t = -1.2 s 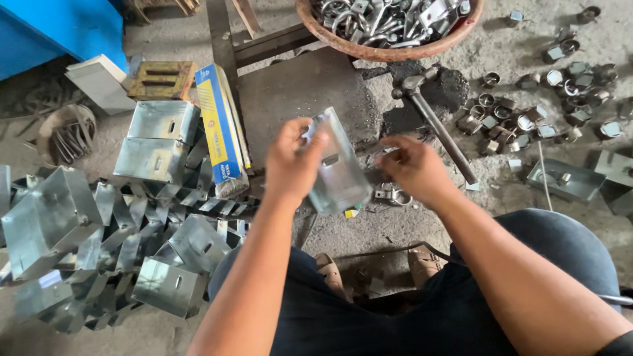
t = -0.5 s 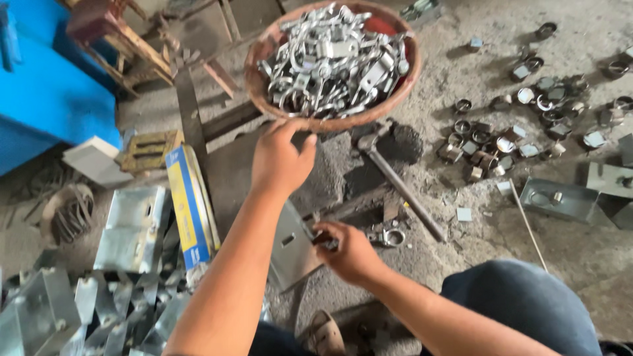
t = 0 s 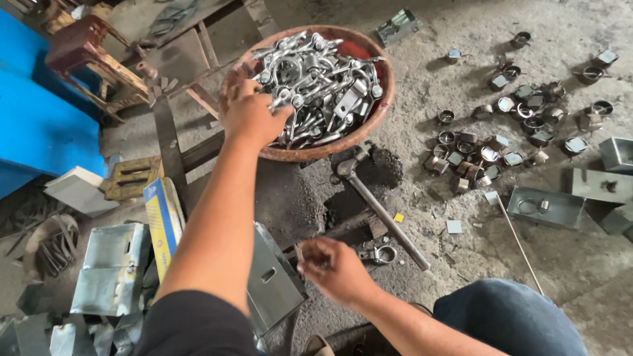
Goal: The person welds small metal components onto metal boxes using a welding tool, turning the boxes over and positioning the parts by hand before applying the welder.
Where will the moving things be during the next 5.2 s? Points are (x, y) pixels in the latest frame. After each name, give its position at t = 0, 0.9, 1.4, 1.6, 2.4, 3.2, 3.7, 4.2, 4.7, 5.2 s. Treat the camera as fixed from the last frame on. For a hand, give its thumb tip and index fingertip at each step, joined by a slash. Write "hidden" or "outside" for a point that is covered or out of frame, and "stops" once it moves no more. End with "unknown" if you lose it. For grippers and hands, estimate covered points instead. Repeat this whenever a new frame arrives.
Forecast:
slotted galvanized metal box: (269, 279) (275, 282) (281, 278) (287, 274) (242, 230) stops
ball-peen hammer: (377, 206) (360, 190) (341, 204) (331, 194) (363, 188) (370, 203) stops
welding electrode holder with rod: (519, 243) (519, 243) (519, 243) (519, 243) (519, 243) (519, 243) (519, 243) (494, 236) (467, 229) (460, 240)
left hand: (289, 105)/(271, 99) (246, 243)/(244, 243) (248, 250)/(239, 243) (251, 252)/(246, 243) (261, 277)/(248, 267) (225, 228)/(220, 225) (227, 226)/(222, 219) stops
right hand: (302, 266)/(303, 249) (376, 215)/(383, 184) (351, 247)/(361, 233) (338, 241)/(340, 228) (386, 212)/(388, 192) (438, 214)/(456, 182) unknown

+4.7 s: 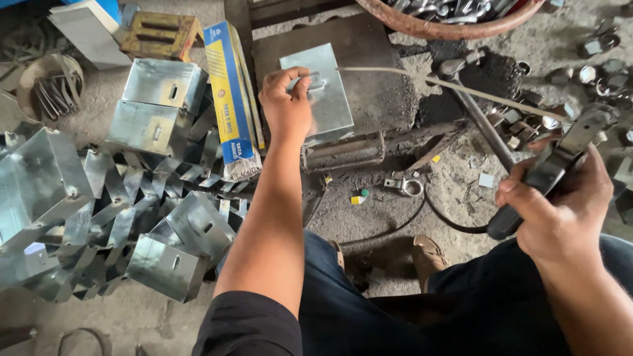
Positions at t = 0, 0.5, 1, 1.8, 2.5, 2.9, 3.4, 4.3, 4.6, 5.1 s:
welding electrode holder with rod: (549, 170) (534, 176) (526, 177) (525, 177) (532, 179) (523, 179) (528, 181) (524, 182) (515, 191) (514, 177)
right hand: (509, 177)/(538, 156) (485, 191)/(517, 163) (481, 189)/(512, 163) (481, 190)/(510, 164) (496, 183)/(517, 166) (486, 191)/(510, 166) (487, 189)/(514, 165) (486, 189)/(511, 162) (515, 172)/(512, 159) (516, 162)/(513, 153)

